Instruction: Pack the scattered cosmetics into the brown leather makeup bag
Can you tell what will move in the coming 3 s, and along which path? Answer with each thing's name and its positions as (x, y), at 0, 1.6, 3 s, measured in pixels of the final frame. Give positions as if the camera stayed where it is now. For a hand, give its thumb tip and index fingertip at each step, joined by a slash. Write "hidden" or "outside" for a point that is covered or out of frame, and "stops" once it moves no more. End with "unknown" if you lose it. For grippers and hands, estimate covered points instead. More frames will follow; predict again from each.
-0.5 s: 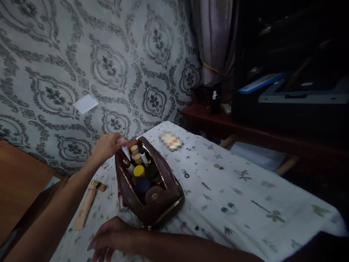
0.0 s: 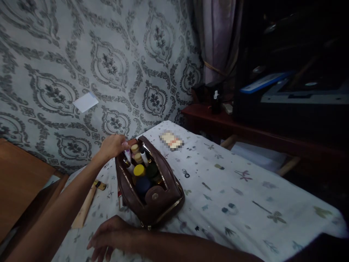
left hand: (128, 144)/(124, 147) (127, 140)/(124, 144) (88, 184)/(91, 176)
right hand: (84, 250)/(90, 249) (86, 247)/(90, 249) (82, 252)/(86, 257)

